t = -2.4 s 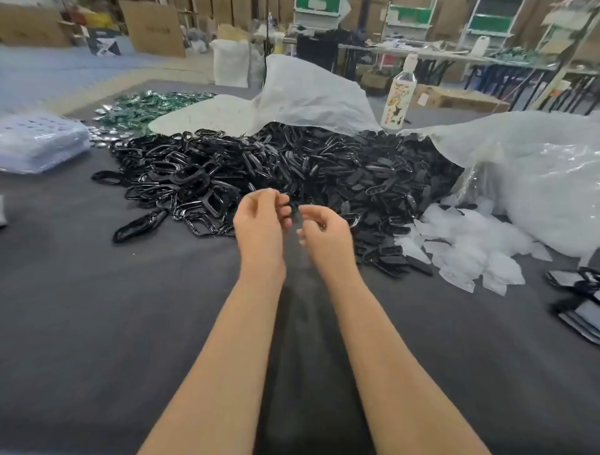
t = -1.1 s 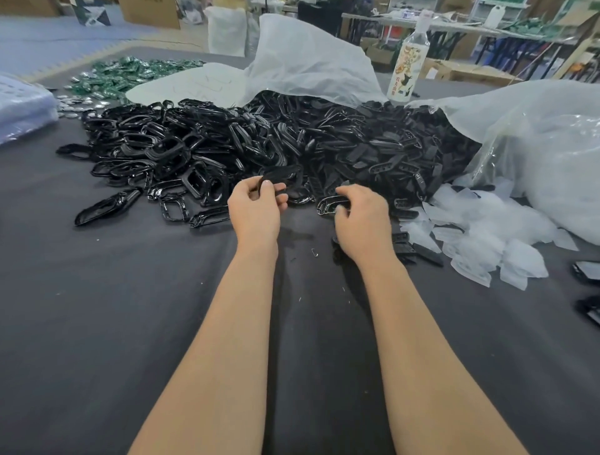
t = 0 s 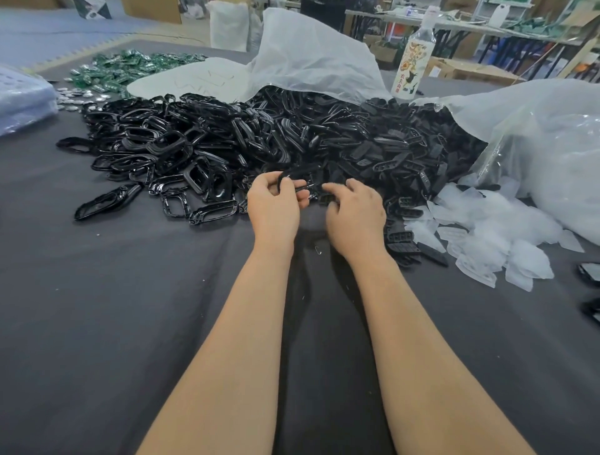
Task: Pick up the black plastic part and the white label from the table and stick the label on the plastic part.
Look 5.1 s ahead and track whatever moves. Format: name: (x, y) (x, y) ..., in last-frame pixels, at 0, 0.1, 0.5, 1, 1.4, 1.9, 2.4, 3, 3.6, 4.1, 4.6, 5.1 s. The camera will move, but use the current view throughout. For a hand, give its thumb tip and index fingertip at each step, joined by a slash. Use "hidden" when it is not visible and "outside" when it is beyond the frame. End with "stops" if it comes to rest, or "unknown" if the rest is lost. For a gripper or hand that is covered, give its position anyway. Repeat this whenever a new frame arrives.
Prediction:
black plastic oval frame: (300, 176) (304, 178) (302, 181) (310, 186) (326, 189) (328, 188) (328, 194) (324, 190) (323, 190) (322, 191) (310, 176) (319, 184)
black plastic logo insert: hidden hidden hidden (371, 184) (330, 189) (331, 189) (330, 194) (326, 190) (326, 190) (325, 192) (313, 177) (321, 185)
translucent white label: hidden hidden hidden hidden hidden hidden hidden hidden (368, 202) (354, 189) (367, 185) (360, 172)
translucent white label: hidden hidden hidden hidden hidden hidden hidden hidden (375, 205) (359, 193) (345, 210) (345, 210)
left hand: (281, 181)/(285, 173) (286, 182)/(290, 175) (285, 187)/(286, 174) (293, 192)/(298, 177) (319, 191)/(325, 181) (318, 187)/(319, 179) (322, 189)/(321, 188) (314, 185)/(314, 187) (311, 189)/(312, 181) (311, 187)/(316, 184) (297, 182)/(298, 175) (307, 182)/(306, 174)
right hand: (337, 201)/(325, 183) (332, 209)/(324, 192) (334, 203)/(339, 187) (374, 178)/(365, 173) (344, 191)/(340, 184) (340, 190)/(343, 184) (338, 191)/(342, 189) (407, 198)/(414, 193) (372, 181)/(376, 185) (371, 186)/(370, 183) (378, 182)/(377, 182) (367, 178)/(372, 178)

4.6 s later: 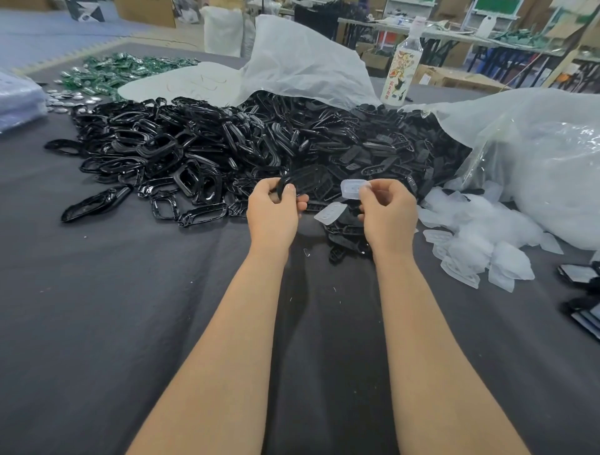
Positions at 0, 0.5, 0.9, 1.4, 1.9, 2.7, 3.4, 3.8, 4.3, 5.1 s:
black plastic oval frame: (299, 180) (307, 188) (313, 178) (318, 178) (321, 179) (309, 185) (316, 191) (321, 192) stops
black plastic logo insert: (302, 181) (310, 189) (315, 180) (319, 180) (322, 181) (312, 186) (316, 193) (323, 193) (329, 194) (324, 192)
translucent white label: (354, 189) (348, 176) (310, 188) (317, 188) (320, 190) (352, 185) (347, 197) (330, 192) (333, 193) (324, 192)
left hand: (286, 185)/(287, 179) (296, 186)/(295, 178) (308, 189)/(308, 181) (312, 182)/(309, 179) (320, 185)/(312, 183) (298, 188)/(296, 181) (303, 196)/(308, 188) (314, 195)/(319, 185) (314, 191)/(332, 187) (314, 195)/(318, 188)
right hand: (365, 186)/(364, 186) (354, 182)/(359, 182) (321, 181)/(315, 192) (319, 189)/(324, 177) (326, 193)/(335, 177) (372, 182)/(367, 173) (359, 189)/(358, 186) (344, 187)/(345, 187) (346, 188)/(345, 187) (337, 188)/(349, 174)

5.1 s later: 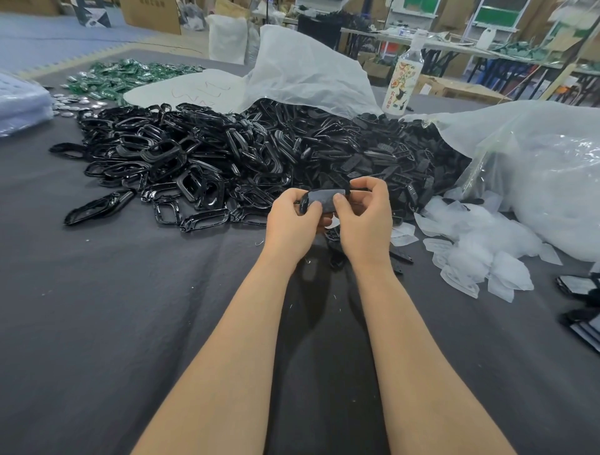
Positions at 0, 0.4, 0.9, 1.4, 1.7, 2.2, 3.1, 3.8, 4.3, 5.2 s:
left hand: (315, 202)/(319, 196) (319, 202)/(322, 193) (323, 206)/(330, 201) (329, 208)/(334, 203) (328, 208)/(333, 202) (323, 205)/(329, 196) (317, 202)/(317, 198) (322, 206)/(321, 201) (321, 212)/(323, 205) (310, 212)/(319, 207)
right hand: (338, 196)/(350, 183) (342, 198)/(335, 196) (334, 199)/(332, 198) (334, 201)/(334, 196) (333, 201)/(332, 197) (347, 198)/(340, 195) (332, 206)/(328, 196) (335, 205)/(332, 198) (332, 208)/(335, 200) (335, 215)/(334, 201)

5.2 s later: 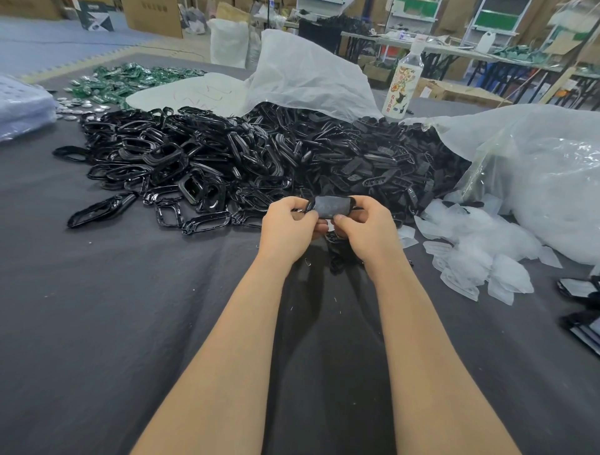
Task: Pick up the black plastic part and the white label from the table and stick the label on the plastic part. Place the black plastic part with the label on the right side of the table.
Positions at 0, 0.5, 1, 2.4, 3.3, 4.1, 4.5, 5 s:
black plastic oval frame: (332, 206) (328, 207) (327, 211) (334, 210) (334, 211) (586, 290) (570, 327) (568, 325)
translucent white label: (332, 206) (328, 208) (327, 212) (337, 210) (334, 211) (590, 289) (571, 327) (569, 327)
left hand: (311, 215)/(320, 210) (311, 206)/(315, 201) (312, 212)/(314, 202) (322, 210)/(326, 202) (318, 212)/(317, 207) (561, 290)/(550, 281) (568, 275)/(553, 262) (335, 192)/(337, 184)
right hand: (336, 218)/(335, 204) (334, 216)/(327, 210) (341, 208)/(334, 207) (350, 206)/(342, 200) (348, 214)/(340, 208) outside outside (349, 212)/(348, 206)

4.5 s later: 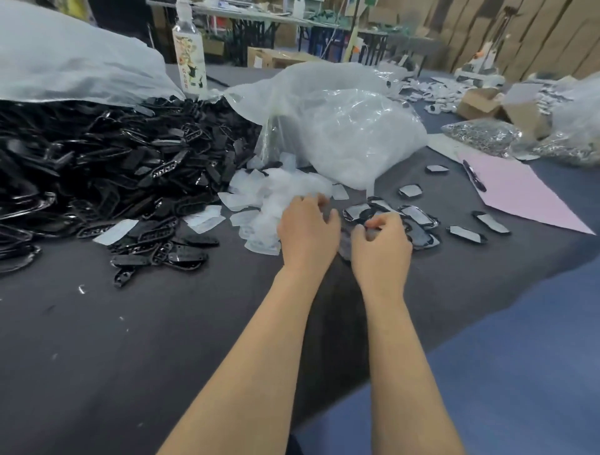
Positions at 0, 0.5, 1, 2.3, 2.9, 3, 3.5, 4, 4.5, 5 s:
black plastic oval frame: (16, 260) (16, 260) hidden (82, 216) (54, 223) (58, 222) (76, 209) (80, 210) (81, 214) (77, 208)
black plastic logo insert: hidden hidden hidden hidden hidden (162, 190) (70, 211) (75, 212) (72, 216) (68, 211)
left hand: (331, 206)/(325, 199) (85, 198)/(88, 188) (21, 255)/(3, 232) (62, 219)/(63, 199) (19, 230)/(17, 222) (28, 226)/(27, 220) (45, 223)/(59, 203) (62, 220)/(60, 204) (58, 221)/(57, 211) (44, 203)/(55, 210)
right hand: (360, 223)/(367, 222) (120, 213)/(124, 206) (125, 228)/(124, 205) (84, 216)/(71, 212) (173, 196)/(171, 195) (145, 183)/(141, 180) (82, 203)/(81, 190) (93, 201)/(91, 193) (93, 206)/(86, 198) (89, 207)/(73, 183)

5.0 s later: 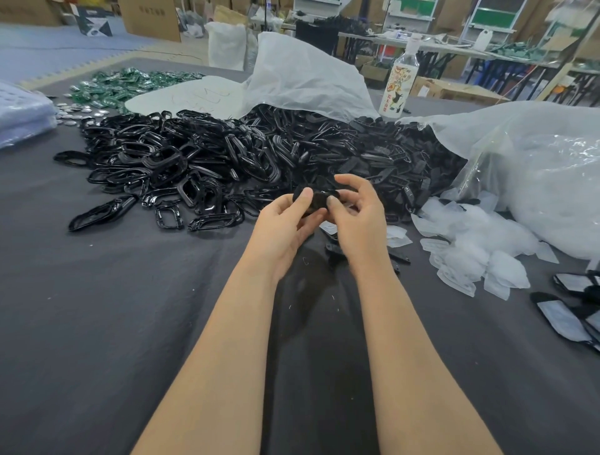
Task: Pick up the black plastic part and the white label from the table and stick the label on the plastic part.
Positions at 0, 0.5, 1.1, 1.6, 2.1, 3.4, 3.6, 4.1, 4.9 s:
black plastic logo insert: (320, 199) (326, 197) (341, 190) (319, 200) (318, 201) (324, 207) (317, 203) (308, 203) (315, 199)
left hand: (310, 189)/(316, 196) (295, 203)/(306, 208) (296, 201)/(307, 202) (308, 199)/(309, 191) (303, 196)/(308, 192) (316, 202)/(314, 204) (308, 197)/(312, 201) (295, 195)/(304, 201) (301, 194)/(305, 191)
right hand: (329, 199)/(331, 178) (333, 193)/(332, 187) (343, 194)/(342, 182) (333, 195)/(334, 194) (330, 195)/(328, 201) (328, 199)/(328, 205) (325, 196)/(336, 179) (305, 200)/(303, 192) (330, 194)/(333, 194)

